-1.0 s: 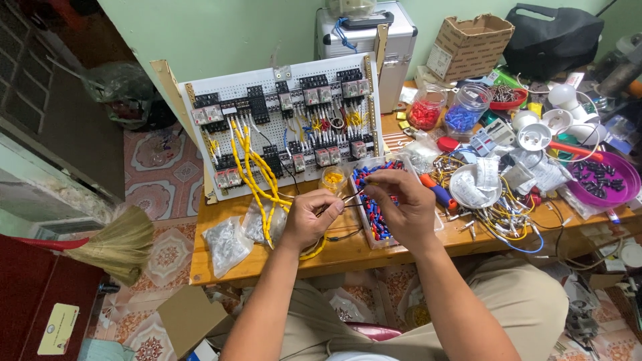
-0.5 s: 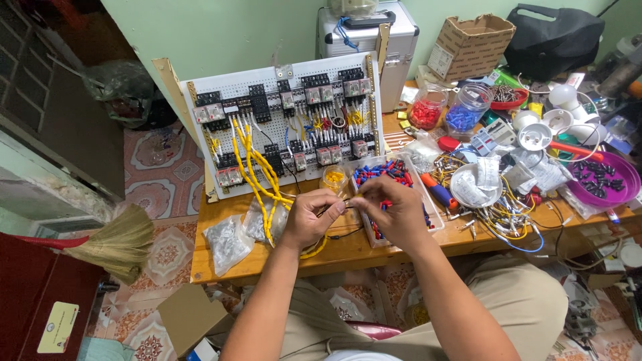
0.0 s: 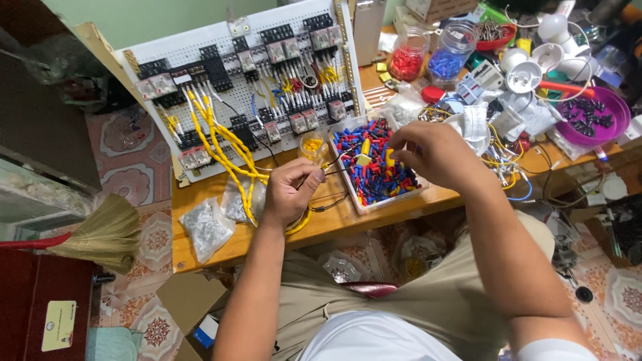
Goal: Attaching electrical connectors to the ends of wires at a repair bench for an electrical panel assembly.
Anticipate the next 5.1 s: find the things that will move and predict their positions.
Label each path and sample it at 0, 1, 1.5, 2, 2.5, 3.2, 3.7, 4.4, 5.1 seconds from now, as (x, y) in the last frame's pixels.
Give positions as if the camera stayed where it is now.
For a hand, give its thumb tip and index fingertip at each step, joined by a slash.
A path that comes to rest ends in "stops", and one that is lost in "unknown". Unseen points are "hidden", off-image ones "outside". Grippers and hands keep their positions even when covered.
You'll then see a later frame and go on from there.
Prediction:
small yellow connector sleeve: hidden (406, 151) (370, 151) (365, 153) (361, 157) (361, 156) (357, 160) (350, 169) (346, 171)
left hand: (323, 168)/(328, 179) (326, 171)/(330, 177) (321, 174)/(327, 182) (318, 174)/(322, 185) (318, 176)/(321, 186) (318, 175)/(322, 186) (319, 177)/(323, 187) stops
right hand: (395, 153)/(391, 148) (411, 150)/(404, 140) (377, 152)/(373, 141) (372, 154)/(367, 145) (364, 161)/(359, 151) (367, 159)/(362, 149) (363, 163)/(356, 154) (357, 169)/(337, 161) (357, 171)/(353, 162)

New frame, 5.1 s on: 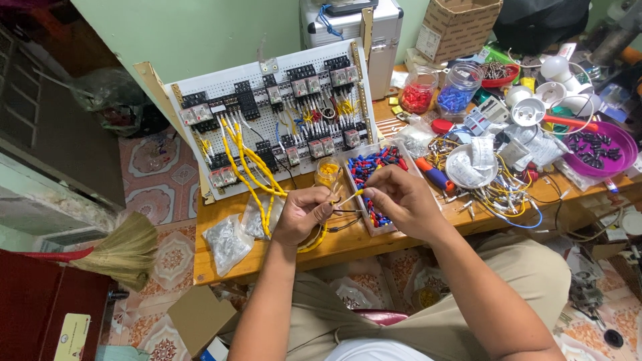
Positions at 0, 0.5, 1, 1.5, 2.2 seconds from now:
small yellow connector sleeve: (359, 193) (340, 205) (339, 195) stops
right hand: (370, 193)/(366, 185) (367, 200)/(361, 181) (378, 205)/(374, 206) (374, 210)/(368, 208) (373, 210)/(369, 210)

